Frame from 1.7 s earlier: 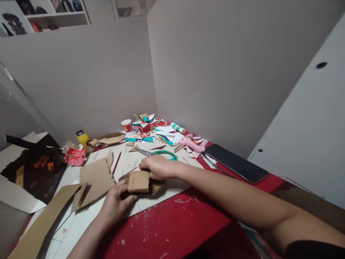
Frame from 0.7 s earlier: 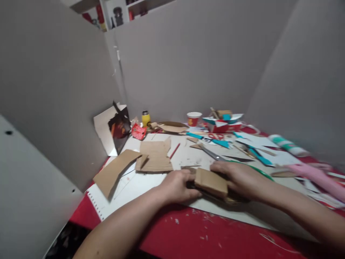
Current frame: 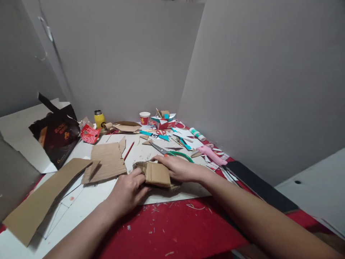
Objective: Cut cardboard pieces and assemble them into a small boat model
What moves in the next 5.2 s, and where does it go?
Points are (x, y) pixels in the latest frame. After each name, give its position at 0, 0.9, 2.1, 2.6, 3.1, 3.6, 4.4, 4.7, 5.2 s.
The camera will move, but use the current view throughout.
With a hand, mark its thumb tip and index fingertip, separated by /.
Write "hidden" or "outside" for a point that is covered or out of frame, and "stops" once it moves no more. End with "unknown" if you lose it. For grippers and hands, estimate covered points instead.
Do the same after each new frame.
cardboard boat hull: (156, 183) (147, 172) (142, 159) (136, 162) (135, 175) (140, 193) stops
folded cardboard strip: (158, 175) (159, 175) (147, 158) (136, 161) (133, 161) (145, 178) (142, 176) stops
left hand: (148, 186)/(147, 190) (141, 184)/(142, 189) (151, 171)/(130, 152) (137, 166)/(133, 152) (135, 165)/(133, 164) (140, 178)/(143, 175) (138, 183)/(138, 187) (137, 183)/(138, 186) (136, 183)/(142, 182)
right hand: (161, 172)/(153, 166) (161, 172)/(151, 166) (157, 164)/(149, 155) (147, 172)/(142, 152) (158, 151)/(154, 139) (154, 168)/(144, 151) (151, 171)/(141, 155) (153, 171)/(142, 154) (149, 172)/(139, 158)

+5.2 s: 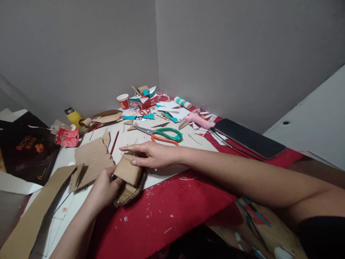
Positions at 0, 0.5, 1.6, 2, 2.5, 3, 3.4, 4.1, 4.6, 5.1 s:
left hand: (124, 178)/(131, 174) (125, 179)/(135, 170) (125, 183)/(134, 177) (125, 182)/(133, 177) (124, 182)/(134, 177) (124, 181)/(134, 175) (123, 180)/(134, 171) (124, 174)/(126, 152) stops
right hand: (132, 164)/(119, 153) (131, 165)/(121, 161) (137, 162)/(136, 159) (132, 168)/(142, 165) (132, 168)/(142, 169) (135, 170)/(145, 171) (134, 171)/(145, 170) (138, 168)/(146, 168) (138, 167)/(147, 167) (138, 165)/(148, 164)

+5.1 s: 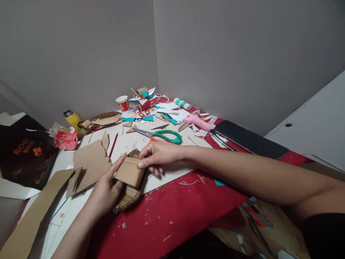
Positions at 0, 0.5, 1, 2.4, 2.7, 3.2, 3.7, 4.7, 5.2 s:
cardboard boat hull: (130, 189) (131, 188) (121, 174) (133, 204) (140, 204) (137, 200) (133, 180) stops
folded cardboard strip: (130, 172) (130, 172) (120, 160) (143, 190) (153, 192) (149, 186) (130, 175) (100, 157) (96, 158)
pink hot glue gun: (199, 122) (199, 122) (199, 122) (199, 122) (199, 122) (199, 122) (199, 122) (198, 112) (197, 105)
left hand: (123, 178)/(124, 155) (122, 180)/(123, 155) (111, 173)/(105, 149) unknown
right hand: (136, 170)/(146, 169) (135, 169)/(144, 169) (134, 174)/(133, 152) (145, 174)/(132, 166) (146, 180)/(143, 182) (146, 177)/(139, 176) (157, 120)/(157, 120) unknown

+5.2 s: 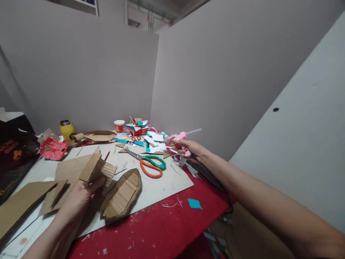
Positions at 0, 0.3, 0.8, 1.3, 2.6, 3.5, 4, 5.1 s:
folded cardboard strip: (94, 168) (97, 168) (97, 168) (102, 169) (114, 172) (128, 181) (123, 187) (128, 185)
pink hot glue gun: (180, 140) (175, 145) (141, 181) (137, 186) (149, 164) (153, 163) (147, 163) (147, 163)
left hand: (109, 180)/(102, 188) (108, 179)/(105, 182) (109, 178)/(107, 187) (112, 180)/(109, 193) (115, 187)/(111, 185) (113, 194)/(113, 192) (112, 194)/(113, 194) (112, 198)/(114, 200)
right hand: (174, 139)/(174, 141) (166, 144)/(165, 154) (136, 193)/(122, 186) (134, 198)/(121, 192) (143, 173)/(134, 165) (155, 169)/(158, 162) (124, 202)/(115, 185) (124, 194)/(120, 190)

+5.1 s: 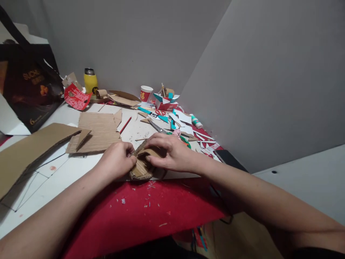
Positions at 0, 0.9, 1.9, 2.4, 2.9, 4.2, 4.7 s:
cardboard boat hull: (143, 164) (144, 166) (151, 158) (144, 162) (143, 133) (141, 150) (140, 150)
folded cardboard strip: (153, 151) (148, 152) (181, 151) (174, 155) (170, 137) (158, 159) (154, 160)
left hand: (132, 158)/(134, 160) (135, 157)/(134, 161) (147, 160)/(142, 159) (138, 133)/(141, 141) (145, 132)/(139, 127) (146, 154)/(146, 146) (143, 155)/(143, 149)
right hand: (149, 158)/(144, 153) (143, 160)/(138, 151) (166, 139)/(159, 139) (164, 143)/(160, 143) (165, 133)/(164, 133) (159, 144)/(156, 145) (152, 147)/(152, 151)

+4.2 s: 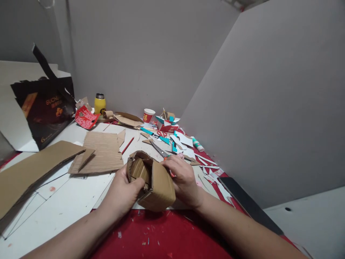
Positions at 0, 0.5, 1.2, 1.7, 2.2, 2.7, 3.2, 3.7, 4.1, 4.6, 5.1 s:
cardboard boat hull: (142, 174) (141, 174) (143, 169) (143, 170) (142, 174) (142, 180) (139, 185) (138, 185) (133, 185) stops
folded cardboard strip: (159, 187) (155, 187) (152, 180) (142, 176) (139, 190) (142, 195) (154, 186) (166, 157) (164, 163) (147, 166) (151, 165)
left hand: (147, 179)/(148, 171) (144, 180)/(144, 173) (157, 176)/(154, 172) (147, 171)/(139, 153) (137, 170)/(128, 157) (134, 179)/(131, 166) (128, 180)/(130, 170) (125, 182)/(129, 176) (128, 151)/(126, 156) (155, 181)/(150, 175) (161, 177)/(153, 170)
right hand: (160, 170)/(157, 170) (153, 172)/(153, 175) (153, 169)/(153, 171) (155, 171)/(153, 169) (168, 179)/(160, 166) (148, 217)/(151, 220) (169, 184)/(175, 198) (187, 172)/(181, 178) (177, 196)/(175, 203) (168, 205)/(160, 200) (175, 190)/(178, 201)

